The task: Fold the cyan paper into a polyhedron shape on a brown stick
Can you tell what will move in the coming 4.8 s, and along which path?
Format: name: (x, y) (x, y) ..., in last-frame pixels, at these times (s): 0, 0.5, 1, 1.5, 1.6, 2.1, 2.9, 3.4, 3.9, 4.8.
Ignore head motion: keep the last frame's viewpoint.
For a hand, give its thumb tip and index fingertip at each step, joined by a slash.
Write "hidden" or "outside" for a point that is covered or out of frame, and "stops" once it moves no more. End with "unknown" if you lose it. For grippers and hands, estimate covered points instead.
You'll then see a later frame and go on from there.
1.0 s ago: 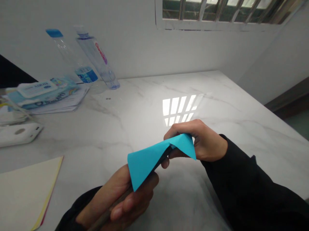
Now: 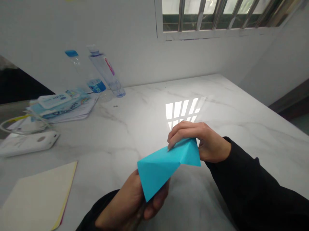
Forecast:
cyan paper sheet: (168, 164) (168, 163) (170, 142) (192, 110) (188, 113) (158, 145) (110, 167) (124, 170) (138, 162) (142, 159)
brown stick: (140, 213) (140, 217) (167, 193) (130, 181) (132, 182) (128, 186) (155, 192) (162, 197) (160, 205) (161, 207)
small metal thumbtack: hidden hidden hidden (174, 136) (174, 136) hidden hidden (167, 138) (162, 151) (163, 151)
left hand: (170, 164)/(169, 189) (169, 162)/(164, 188) (181, 167)/(186, 175) (145, 143)/(147, 144) (149, 145)/(152, 144) (151, 146)/(145, 136) (145, 150)/(138, 152) (153, 151)/(148, 157) (157, 160)/(157, 161) (160, 162)/(160, 160)
right hand: (176, 157)/(171, 152) (178, 158)/(172, 156) (174, 136)/(185, 141) (196, 107)/(195, 104) (192, 109)/(191, 105) (177, 152)/(167, 132) (173, 142)/(171, 144) (166, 142)/(165, 139) (163, 155)/(164, 150) (160, 156)/(164, 151)

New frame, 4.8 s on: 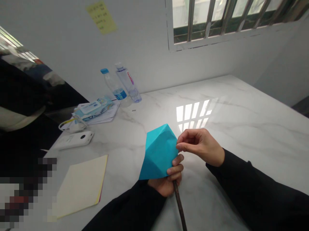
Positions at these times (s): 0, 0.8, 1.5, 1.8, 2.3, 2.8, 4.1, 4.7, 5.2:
cyan paper sheet: (159, 153) (154, 150) (157, 150) (157, 151) (158, 150) (159, 149) (167, 158) stops
brown stick: (177, 192) (173, 186) (174, 191) (175, 189) (174, 188) (174, 189) (179, 203) stops
small metal thumbtack: (177, 145) (176, 143) (177, 142) (178, 138) (179, 139) (178, 141) (172, 160) stops
left hand: (174, 156)/(174, 155) (166, 150)/(170, 143) (171, 152)/(172, 149) (170, 153)/(176, 142) (170, 151)/(174, 139) (170, 151)/(175, 141) (179, 152)/(181, 164) (175, 152)/(183, 159) (176, 152)/(182, 163)
right hand: (175, 149)/(178, 146) (177, 149)/(175, 141) (177, 147)/(173, 140) (182, 141)/(179, 140) (184, 140)/(176, 141) (180, 143)/(176, 140) (175, 158)/(174, 155) (176, 159)/(175, 157) (176, 159)/(176, 157)

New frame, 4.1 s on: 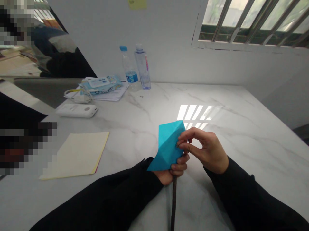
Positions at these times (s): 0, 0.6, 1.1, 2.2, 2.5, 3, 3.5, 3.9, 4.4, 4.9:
cyan paper sheet: (169, 145) (169, 145) (168, 146) (176, 154) (199, 156) (195, 162) (191, 149) (283, 162) (285, 163) (277, 159)
brown stick: (175, 186) (175, 186) (175, 187) (171, 198) (172, 188) (156, 155) (180, 138) (180, 133) (176, 148) (188, 147)
left hand: (182, 143)/(183, 153) (179, 141)/(185, 149) (180, 141)/(183, 152) (185, 156)/(187, 166) (189, 146)/(187, 157) (162, 118)/(167, 117) (183, 139)/(183, 140) (180, 134)/(184, 140) (182, 137)/(188, 142) (190, 147)/(189, 146)
right hand: (180, 145)/(180, 142) (180, 146)/(180, 145) (180, 146)/(181, 145) (185, 159)/(183, 146) (194, 164)/(202, 161) (192, 173)/(196, 171) (196, 157)/(199, 152) outside/(274, 177) (288, 151)/(282, 165) (248, 129)/(231, 142)

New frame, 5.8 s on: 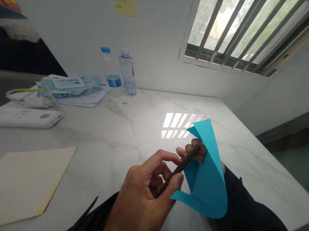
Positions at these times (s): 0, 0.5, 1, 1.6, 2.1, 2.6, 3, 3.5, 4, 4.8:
cyan paper sheet: (207, 172) (198, 167) (197, 167) (198, 169) (196, 175) (194, 170) (194, 171) (198, 170) (199, 171) (189, 150)
brown stick: (173, 176) (172, 176) (179, 173) (188, 172) (185, 172) (181, 185) (182, 196) (184, 200) (183, 200) (178, 208)
left hand: (183, 171)/(181, 168) (183, 169)/(180, 168) (188, 174)/(181, 167) (194, 180)/(183, 156) (189, 177)/(179, 152) (187, 175)/(176, 151) (189, 176)/(180, 153) (190, 181)/(183, 154) (188, 181)/(183, 154) (184, 185)/(183, 157)
right hand: (205, 144)/(204, 156) (197, 154)/(195, 152) (193, 150)/(189, 150) (194, 154)/(180, 157) (191, 155)/(180, 158) (188, 147)/(175, 154) (189, 152)/(179, 156) (193, 154)/(179, 157) (194, 155)/(188, 159) (198, 152)/(180, 146)

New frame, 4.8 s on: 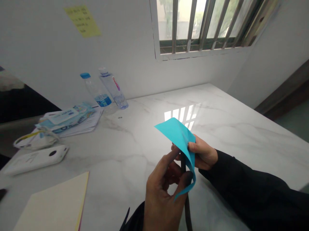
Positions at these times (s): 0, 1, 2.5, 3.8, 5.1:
cyan paper sheet: (183, 146) (174, 149) (170, 143) (148, 99) (170, 117)
brown stick: (186, 199) (186, 201) (182, 190) (137, 142) (140, 145)
small metal thumbtack: hidden (182, 142) hidden (143, 97) (174, 118)
left hand: (188, 177)/(182, 153) (189, 168)/(186, 170) (181, 157)/(179, 160) (142, 143)/(146, 139) (142, 148)/(145, 143)
right hand: (190, 146)/(176, 144) (183, 144)/(171, 140) (174, 137)/(168, 136) (172, 135)/(168, 134) (188, 117)/(182, 114)

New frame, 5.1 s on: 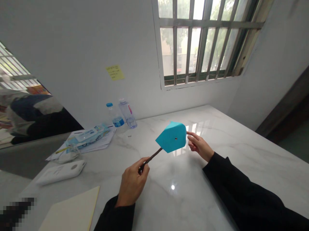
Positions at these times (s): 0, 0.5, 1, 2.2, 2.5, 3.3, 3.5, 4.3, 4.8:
cyan paper sheet: (173, 137) (172, 134) (178, 135) (171, 135) (170, 133) (174, 143) (172, 140) (181, 158) (179, 167)
brown stick: (147, 161) (147, 161) (150, 161) (145, 160) (144, 160) (145, 163) (144, 162) (153, 166) (150, 175)
small metal thumbtack: (176, 138) (171, 131) (180, 138) (173, 134) (172, 134) hidden hidden hidden hidden
left hand: (149, 164)/(151, 160) (150, 163)/(153, 159) (150, 165)/(154, 160) (145, 163)/(148, 157) (145, 163)/(147, 157) (146, 165)/(151, 158) (146, 164)/(150, 157) (149, 170)/(156, 165) (167, 175)/(170, 166)
right hand: (187, 137)/(183, 134) (179, 152)/(180, 154) (196, 136)/(195, 121) (186, 148)/(181, 135) (187, 144)/(187, 128) (189, 144)/(185, 130) (192, 137)/(187, 132) (186, 157)/(178, 157) (184, 166)/(174, 165)

